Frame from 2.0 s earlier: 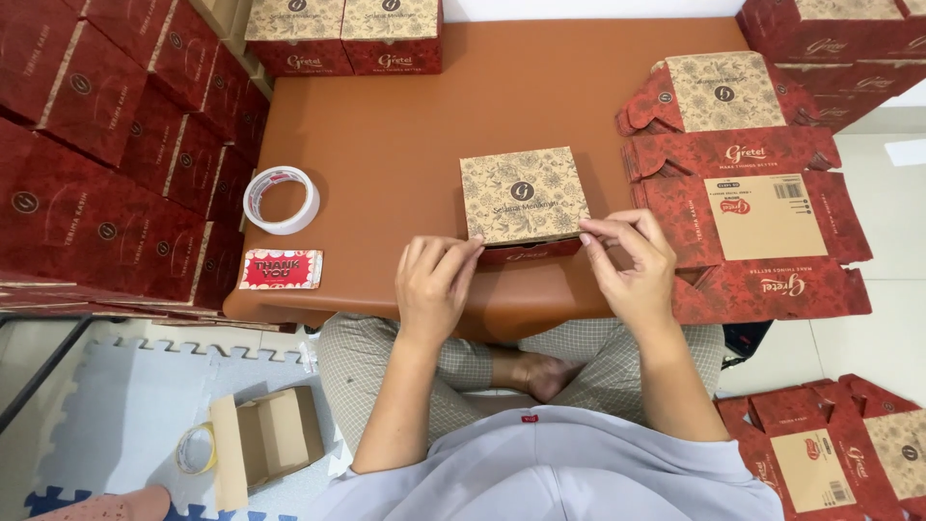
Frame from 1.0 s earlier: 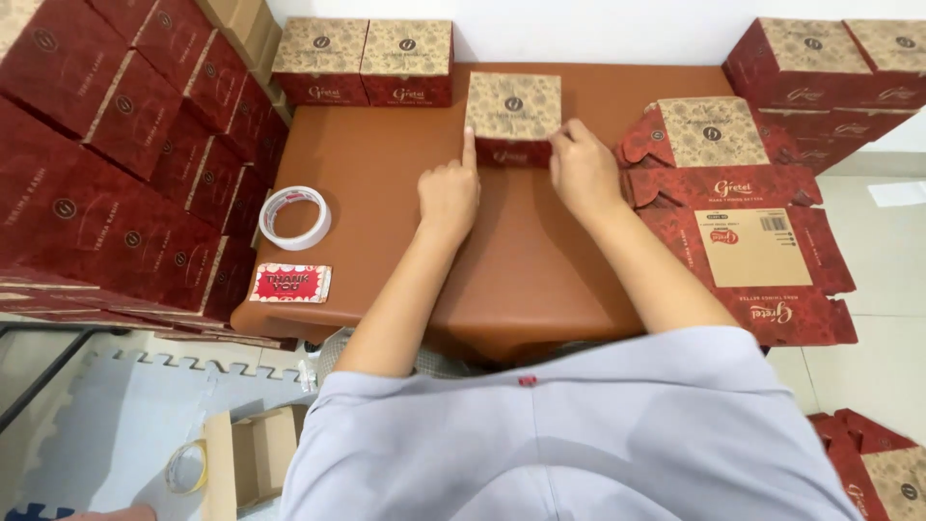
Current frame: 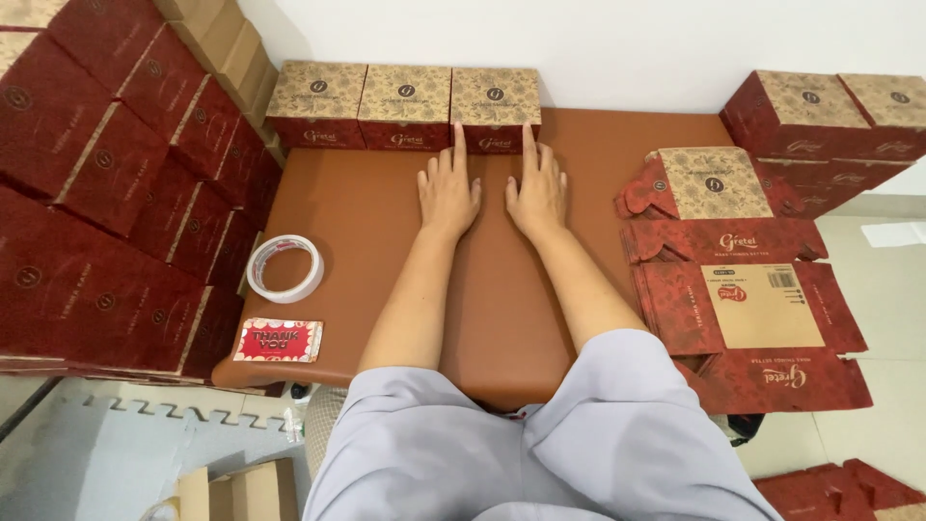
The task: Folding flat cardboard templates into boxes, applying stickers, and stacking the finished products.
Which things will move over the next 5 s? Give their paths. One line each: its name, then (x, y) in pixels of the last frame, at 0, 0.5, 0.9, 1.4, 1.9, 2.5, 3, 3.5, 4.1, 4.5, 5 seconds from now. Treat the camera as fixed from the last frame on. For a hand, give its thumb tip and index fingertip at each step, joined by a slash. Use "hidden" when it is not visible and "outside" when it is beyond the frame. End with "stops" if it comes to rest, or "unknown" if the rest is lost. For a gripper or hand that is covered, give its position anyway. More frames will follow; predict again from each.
flat red and tan box template: (742, 269) (742, 269) (742, 269) (742, 269) (742, 269) (742, 269) (759, 279) (852, 265) (515, 292) (504, 289) (503, 287)
left hand: (475, 182)/(456, 128) (476, 185)/(456, 133) (477, 180)/(456, 129) (469, 180)/(442, 136) (603, 331)/(591, 278) (681, 387)/(678, 310) (686, 390)/(676, 309) (697, 413)/(668, 306) (466, 425)/(505, 409) (449, 394)/(444, 381) (448, 365)/(429, 341)
right hand: (513, 181)/(527, 125) (513, 184)/(521, 132) (514, 181)/(522, 129) (518, 272)/(520, 238) (701, 402)/(692, 374) (718, 416)/(716, 376) (767, 408)/(752, 377) outside (620, 423)/(687, 365) (599, 390)/(594, 388) (565, 354)/(561, 331)

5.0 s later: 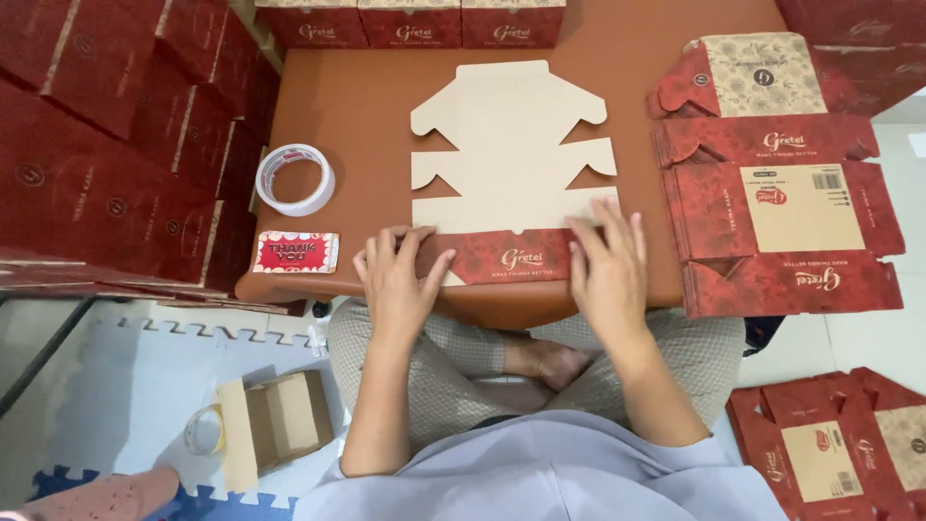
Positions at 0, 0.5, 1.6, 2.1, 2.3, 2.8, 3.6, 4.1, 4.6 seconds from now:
left hand: (455, 257)/(435, 233) (436, 244)/(436, 227) (439, 206)/(418, 188) (440, 210)/(423, 181) (436, 209)/(420, 179) (435, 211)/(419, 180) (429, 211)/(417, 182) (430, 152)/(423, 130) (515, 218)/(494, 177)
right hand: (572, 244)/(568, 222) (454, 298)/(468, 237) (613, 213)/(669, 167) (511, 216)/(517, 175) (447, 228)/(449, 182) (577, 227)/(597, 182) (515, 219)/(516, 175) (567, 251)/(572, 226) (529, 277)/(573, 211)

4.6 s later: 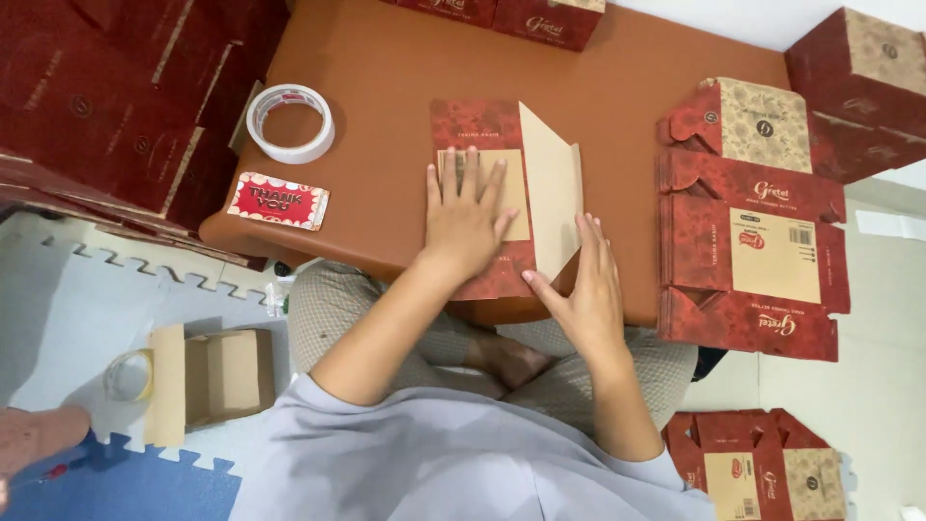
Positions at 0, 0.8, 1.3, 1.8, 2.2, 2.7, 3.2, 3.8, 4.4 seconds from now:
flat red and tan box template: (506, 197) (506, 200) (516, 200) (540, 207) (508, 206) (506, 207) (501, 205) (513, 172) (521, 159)
left hand: (515, 214)/(501, 167) (515, 223)/(508, 175) (550, 277)/(545, 233) (447, 223)/(449, 201) (460, 230)/(457, 181) (447, 225)/(459, 182) (441, 222)/(452, 181) (483, 297)/(491, 261) (492, 264)/(508, 247)
right hand: (522, 277)/(579, 218) (534, 252)/(568, 208) (586, 232)/(594, 215) (676, 224)/(705, 209) (519, 254)/(522, 209) (525, 134)/(550, 95) (483, 285)/(525, 212) (624, 113)/(628, 106) (574, 228)/(569, 200)

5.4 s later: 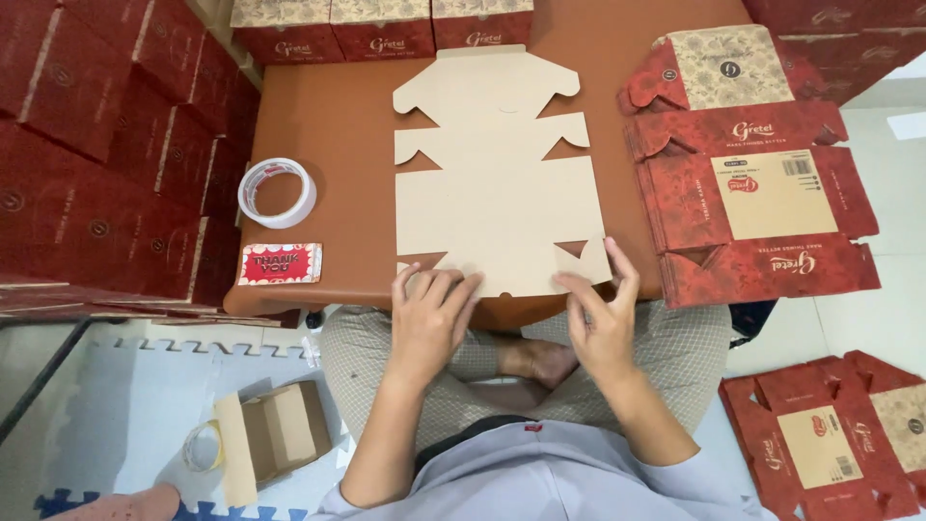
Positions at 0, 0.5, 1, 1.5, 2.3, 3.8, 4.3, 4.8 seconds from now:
flat red and tan box template: (495, 174) (500, 168) (500, 166) (487, 164) (484, 167) stops
left hand: (476, 294)/(477, 280) (529, 282)/(488, 270) (543, 264)/(507, 191) (537, 265)/(522, 217) (537, 264)/(518, 215) (534, 179)/(507, 127) (533, 181)/(508, 129) (516, 171)/(507, 130)
right hand: (574, 286)/(557, 279) (551, 276)/(536, 254) (552, 274)/(576, 234) (554, 216)/(537, 185) (536, 178)/(531, 146) (525, 78)/(516, 54) (514, 127)/(521, 103) (509, 92)/(527, 57)

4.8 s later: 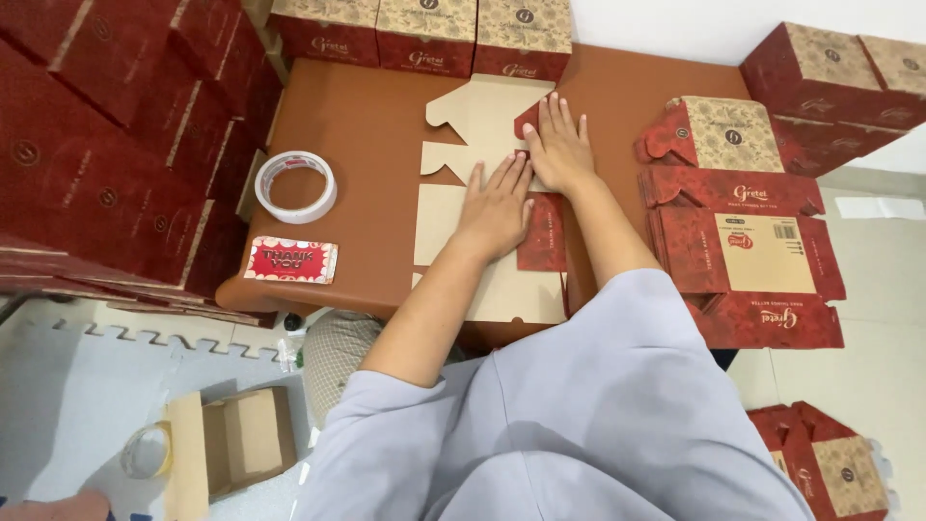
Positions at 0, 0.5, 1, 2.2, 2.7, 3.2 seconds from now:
left hand: (529, 201)/(524, 162) (529, 208)/(527, 167) (526, 207)/(524, 168) (536, 305)/(530, 208) (526, 321)/(518, 282) (469, 313)/(457, 273)
right hand: (530, 128)/(548, 100) (539, 207)/(547, 170) (585, 273)/(554, 255) (536, 321)/(546, 273) (527, 325)/(531, 278) (509, 325)/(525, 278)

